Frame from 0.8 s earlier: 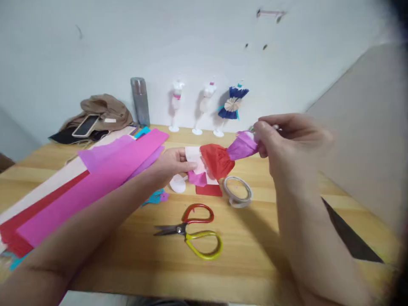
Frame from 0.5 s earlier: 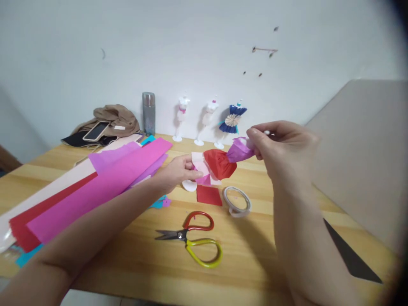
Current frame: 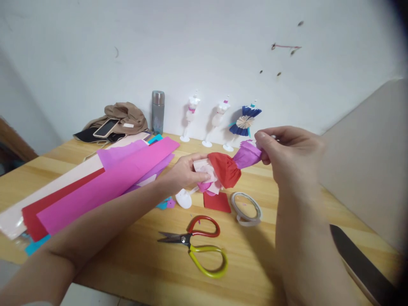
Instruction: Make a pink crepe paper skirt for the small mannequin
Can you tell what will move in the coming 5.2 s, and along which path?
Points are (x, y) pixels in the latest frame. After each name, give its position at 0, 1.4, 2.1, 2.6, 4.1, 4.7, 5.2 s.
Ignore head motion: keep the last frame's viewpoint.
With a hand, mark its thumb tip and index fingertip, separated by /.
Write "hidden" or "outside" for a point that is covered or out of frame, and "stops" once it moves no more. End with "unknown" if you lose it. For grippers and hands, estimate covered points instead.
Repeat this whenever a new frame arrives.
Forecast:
small mannequin in purple, red and pink paper dress: (224, 170) (224, 170) (214, 172) (214, 173) (180, 150) (183, 152) (183, 155)
left hand: (214, 180)/(218, 160) (207, 160)/(210, 167) (206, 153)/(207, 156) (200, 156)/(201, 155) (185, 130)/(183, 133) (185, 132)/(185, 135) (186, 133)/(187, 139)
right hand: (258, 136)/(257, 135) (258, 136)/(253, 131) (247, 138)/(243, 135) (248, 138)/(244, 136) (204, 161)/(206, 155) (206, 163)/(203, 166) (196, 167)/(191, 158)

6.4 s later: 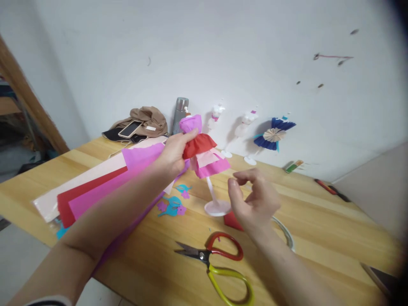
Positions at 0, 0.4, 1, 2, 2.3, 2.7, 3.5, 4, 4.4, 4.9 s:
small mannequin in purple, red and pink paper dress: (200, 149) (204, 148) (211, 158) (211, 163) (209, 161) (207, 159) (211, 168) (242, 187) (255, 175) (250, 176)
left hand: (198, 124)/(197, 132) (206, 125)/(205, 128) (213, 136)/(212, 139) (216, 141)/(213, 145) (214, 139)/(210, 143) (210, 139)/(207, 143) (220, 149)/(218, 151) (241, 159)/(235, 142) (238, 184)/(238, 180) (225, 174)/(228, 170)
right hand: (227, 179)/(228, 178) (224, 178)/(223, 182) (217, 180)/(226, 187) (211, 179)/(221, 186) (211, 180)/(218, 186) (200, 187)/(210, 193) (240, 166)/(241, 174) (264, 163)/(254, 155) (279, 154)/(268, 151) (274, 157)/(266, 154)

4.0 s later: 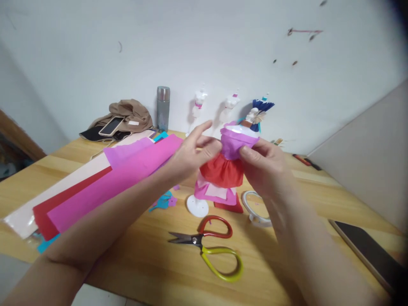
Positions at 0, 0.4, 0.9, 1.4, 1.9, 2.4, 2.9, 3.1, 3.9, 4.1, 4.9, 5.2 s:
small mannequin in purple, red and pink paper dress: (222, 172) (236, 159) (232, 160) (230, 160) (228, 160) (229, 160) (231, 158) (231, 158) (228, 158) (229, 158) (221, 156) (215, 157)
left hand: (220, 145)/(214, 128) (222, 169)/(222, 166) (210, 161)/(212, 157) (206, 160)/(211, 156) (198, 153)/(203, 154) (195, 156)/(203, 159) (208, 167)/(213, 176) (218, 178)/(213, 180) (224, 183)/(218, 185) (225, 184)/(220, 186) (216, 172)/(214, 174) (205, 167)/(206, 165)
right hand: (240, 145)/(232, 139) (255, 135)/(246, 134) (251, 139)/(244, 137) (248, 140)/(240, 138) (248, 140)/(239, 138) (247, 138)/(240, 137) (247, 136)/(244, 135) (245, 136)/(246, 135) (244, 136)/(245, 135) (243, 137)/(244, 135) (253, 130)/(233, 140) (221, 155)/(223, 161)

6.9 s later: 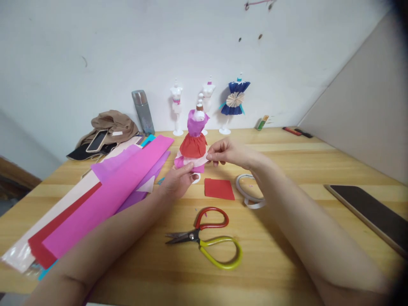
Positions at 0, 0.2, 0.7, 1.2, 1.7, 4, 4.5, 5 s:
small mannequin in purple, red and pink paper dress: (193, 147) (193, 147) (194, 148) (196, 148) (195, 148) hidden (184, 134) (190, 139)
left hand: (196, 161)/(196, 151) (197, 161)/(196, 150) (197, 162)/(196, 151) (193, 159)/(198, 157) (199, 185)/(202, 179) unknown
right hand: (204, 159)/(210, 162) (206, 160)/(208, 159) (205, 157)/(208, 155) (202, 159)/(209, 159) (216, 153)/(220, 156) (206, 141)/(192, 138) (202, 139)/(191, 135) (195, 146)/(195, 134)

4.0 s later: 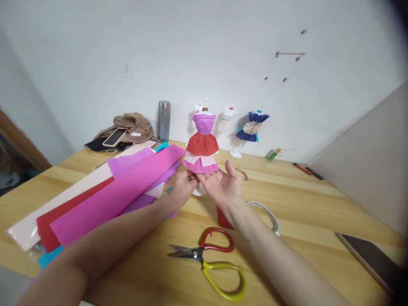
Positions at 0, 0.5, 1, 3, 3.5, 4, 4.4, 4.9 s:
small mannequin in purple, red and pink paper dress: hidden (204, 149) (208, 154) (204, 155) (208, 158) (207, 153) (212, 145) (211, 159)
scissors with red and yellow handles: (205, 256) (205, 256) (205, 256) (205, 256) (205, 256) (205, 256) (205, 256) (208, 266)
right hand: (224, 160)/(212, 154) (222, 158)/(212, 151) (214, 162)/(215, 151) unknown

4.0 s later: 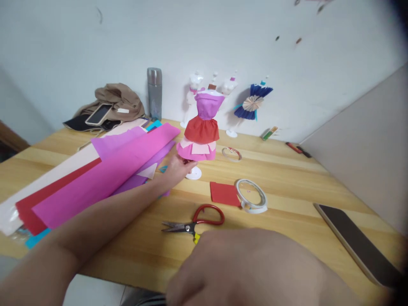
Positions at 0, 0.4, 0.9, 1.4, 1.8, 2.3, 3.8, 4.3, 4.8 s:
small mannequin in purple, red and pink paper dress: (201, 132) (208, 122) (206, 138) (199, 147) (207, 154) (205, 141) (208, 151) stops
scissors with red and yellow handles: (197, 229) (197, 229) (199, 238) (235, 229) (220, 213) (205, 242) (190, 236) stops
left hand: (197, 163)/(194, 161) (204, 163)/(202, 166) (203, 180)/(198, 183) (195, 184)/(186, 188) (195, 188)/(186, 190) (198, 174)/(193, 173) unknown
right hand: outside (207, 229)/(196, 229) (213, 238)/(198, 234) (228, 240)/(219, 225) (211, 219)/(211, 208) (207, 245)/(186, 221) (219, 178)/(218, 176) (211, 171)/(220, 171) (215, 165)/(223, 168)

